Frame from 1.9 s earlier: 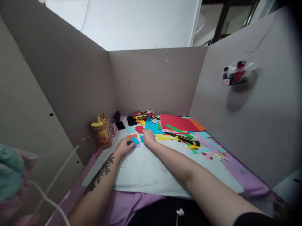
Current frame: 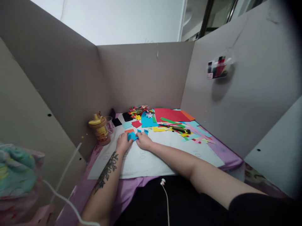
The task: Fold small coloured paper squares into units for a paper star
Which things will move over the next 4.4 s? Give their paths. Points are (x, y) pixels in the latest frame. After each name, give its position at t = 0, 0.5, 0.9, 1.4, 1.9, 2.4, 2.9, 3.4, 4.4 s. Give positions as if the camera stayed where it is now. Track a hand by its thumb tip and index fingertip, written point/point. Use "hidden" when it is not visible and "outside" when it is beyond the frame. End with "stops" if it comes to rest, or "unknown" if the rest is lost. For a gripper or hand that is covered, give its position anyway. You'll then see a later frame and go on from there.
blue paper square: (133, 136) (132, 135) (133, 137) (133, 137) (131, 136) (139, 132) (147, 143) (149, 143) (146, 145)
left hand: (132, 139)/(130, 133) (132, 140)/(130, 134) (130, 135)/(132, 139) (133, 136)/(131, 141) (129, 134)/(129, 137) (135, 136)/(135, 139) (147, 145)/(148, 141) (147, 145)/(145, 149) (142, 145)/(144, 143)
right hand: (137, 140)/(136, 136) (137, 141)/(135, 136) (137, 144)/(132, 139) (137, 143)/(134, 140) (140, 139)/(136, 135) (144, 136)/(143, 127) (152, 145)/(150, 146) (152, 144)/(153, 144) (151, 146)/(145, 144)

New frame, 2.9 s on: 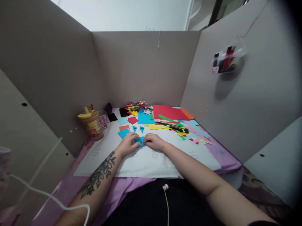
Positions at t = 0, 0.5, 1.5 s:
left hand: (140, 143)/(141, 139) (140, 143)/(138, 147) (135, 142)/(138, 141)
right hand: (146, 143)/(144, 144) (146, 142)/(146, 142) (144, 144)/(138, 141)

